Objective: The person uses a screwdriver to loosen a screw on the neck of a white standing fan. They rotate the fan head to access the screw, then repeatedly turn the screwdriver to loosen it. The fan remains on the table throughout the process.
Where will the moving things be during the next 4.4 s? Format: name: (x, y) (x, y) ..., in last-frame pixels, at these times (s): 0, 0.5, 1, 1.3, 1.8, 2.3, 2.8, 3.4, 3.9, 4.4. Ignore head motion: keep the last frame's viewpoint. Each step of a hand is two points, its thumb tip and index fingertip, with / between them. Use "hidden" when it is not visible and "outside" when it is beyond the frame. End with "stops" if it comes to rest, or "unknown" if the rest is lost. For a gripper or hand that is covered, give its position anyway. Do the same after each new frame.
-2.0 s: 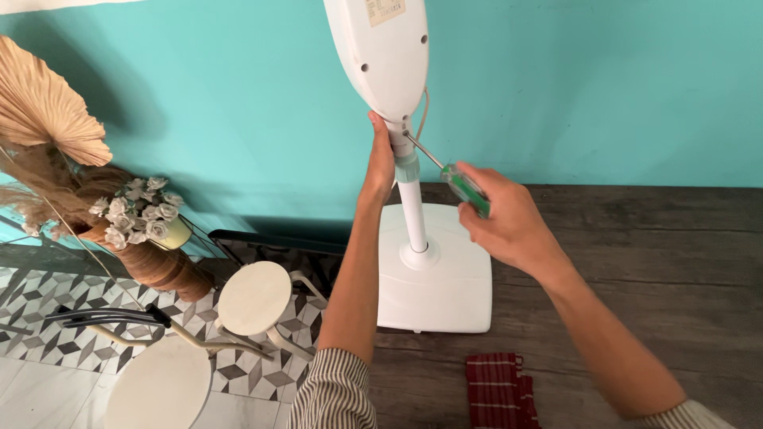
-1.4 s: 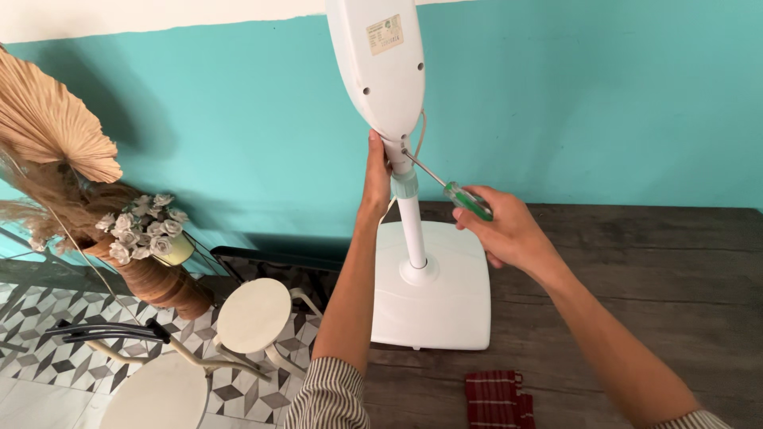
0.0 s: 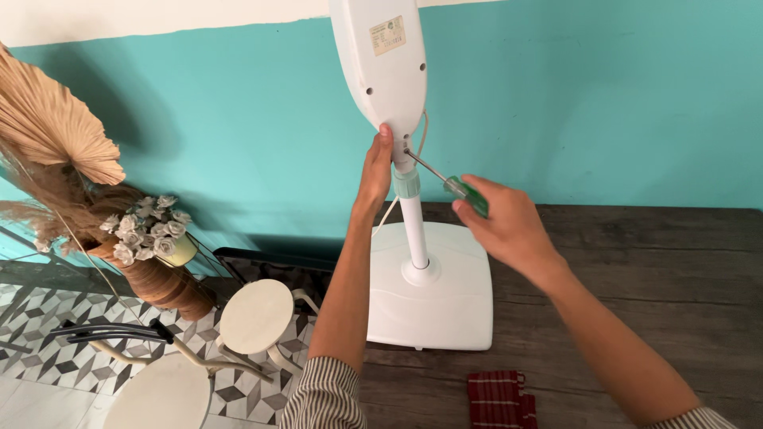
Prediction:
left hand: (382, 129)/(396, 134) (384, 126)/(398, 131) (383, 127)/(397, 133) (384, 128)/(398, 136) (385, 126)/(397, 132) (386, 127)/(395, 131) (384, 126)/(397, 131) (420, 177)/(385, 143) (425, 188)/(385, 154) (423, 185)/(388, 159)
right hand: (455, 204)/(460, 183) (462, 211)/(461, 186) (452, 212)/(461, 176) (458, 204)/(467, 208) (472, 212)/(457, 182) (465, 202)/(470, 184) (459, 215)/(457, 186) (467, 203)/(476, 178) (458, 216)/(462, 193) (453, 223)/(463, 193)

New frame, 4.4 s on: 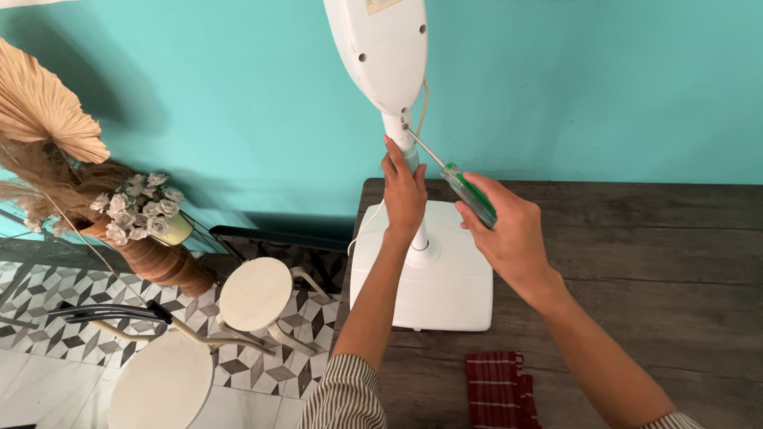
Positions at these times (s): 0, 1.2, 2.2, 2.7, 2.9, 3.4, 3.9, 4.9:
right hand: (455, 207)/(465, 175) (460, 195)/(486, 176) (454, 196)/(476, 172) (451, 195)/(469, 178) (454, 202)/(460, 182) (448, 192)/(472, 181) (452, 199)/(466, 187) (457, 193)/(470, 181)

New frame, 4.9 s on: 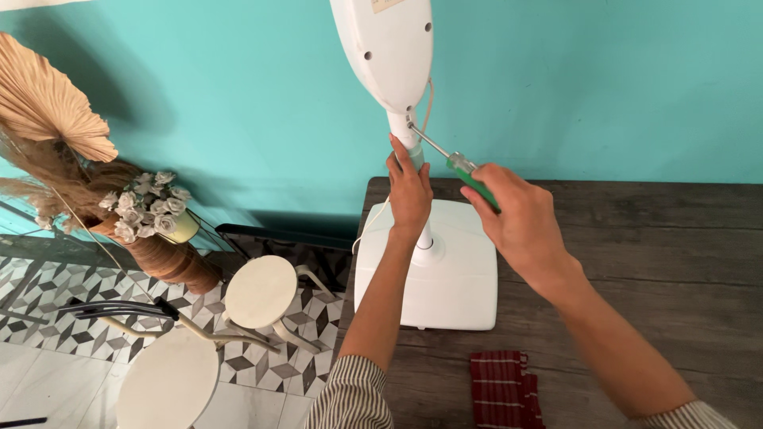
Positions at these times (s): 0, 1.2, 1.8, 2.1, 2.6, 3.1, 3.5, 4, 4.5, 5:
right hand: (464, 192)/(477, 181) (465, 191)/(474, 176) (475, 177)/(494, 157) (473, 183)/(489, 167) (470, 196)/(479, 173) (464, 194)/(479, 178) (467, 202)/(475, 182) (460, 192)/(490, 169) (469, 196)/(480, 176) (467, 186)/(489, 166)

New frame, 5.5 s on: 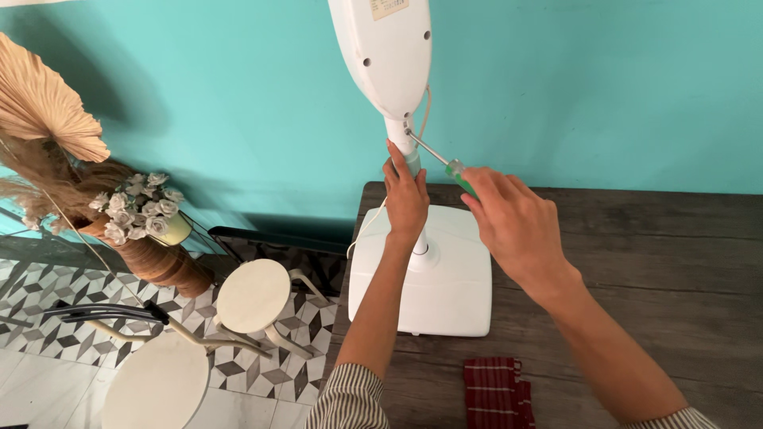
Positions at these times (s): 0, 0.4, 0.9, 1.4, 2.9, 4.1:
left hand: (424, 172)/(388, 143) (423, 172)/(387, 142) (423, 171)/(388, 142) (424, 171)/(388, 142) (425, 159)/(383, 133) (427, 154)/(385, 118)
right hand: (466, 199)/(472, 176) (467, 184)/(498, 167) (463, 191)/(485, 176) (457, 196)/(485, 173) (477, 178)/(491, 163) (468, 181)/(484, 164)

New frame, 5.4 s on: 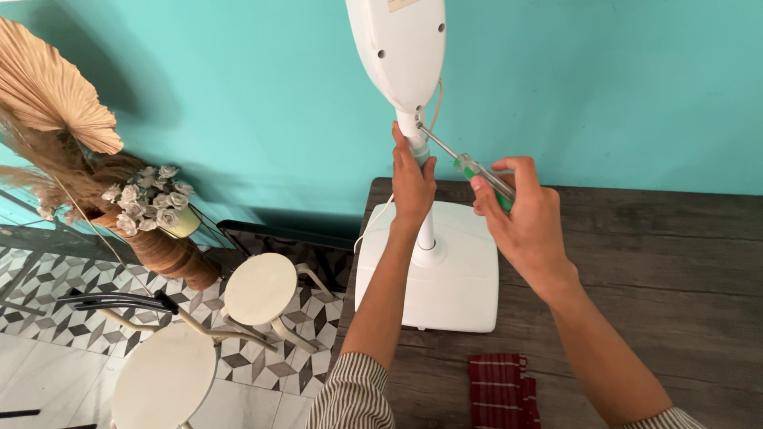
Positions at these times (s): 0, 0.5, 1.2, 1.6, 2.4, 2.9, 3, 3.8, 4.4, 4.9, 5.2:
right hand: (475, 183)/(495, 172) (471, 197)/(485, 175) (474, 176)/(490, 171) (467, 197)/(475, 175) (471, 196)/(490, 180) (478, 188)/(497, 163) (484, 181)/(499, 168) (476, 193)/(489, 167) (466, 197)/(479, 166) (476, 189)/(477, 173) (479, 188)/(477, 175)

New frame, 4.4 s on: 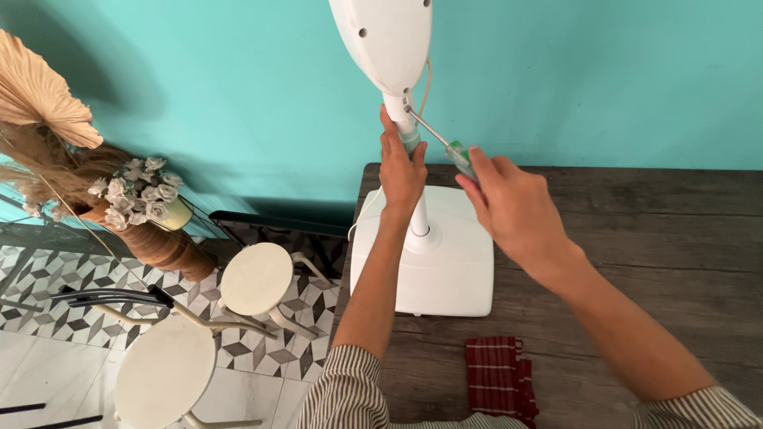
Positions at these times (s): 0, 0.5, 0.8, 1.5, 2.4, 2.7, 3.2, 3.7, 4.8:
right hand: (459, 183)/(472, 150) (469, 174)/(470, 157) (472, 173)/(470, 160) (473, 175)/(481, 150) (462, 183)/(475, 155) (472, 173)/(479, 157) (467, 185)/(469, 156) (474, 174)/(481, 160) (473, 173)/(475, 155)

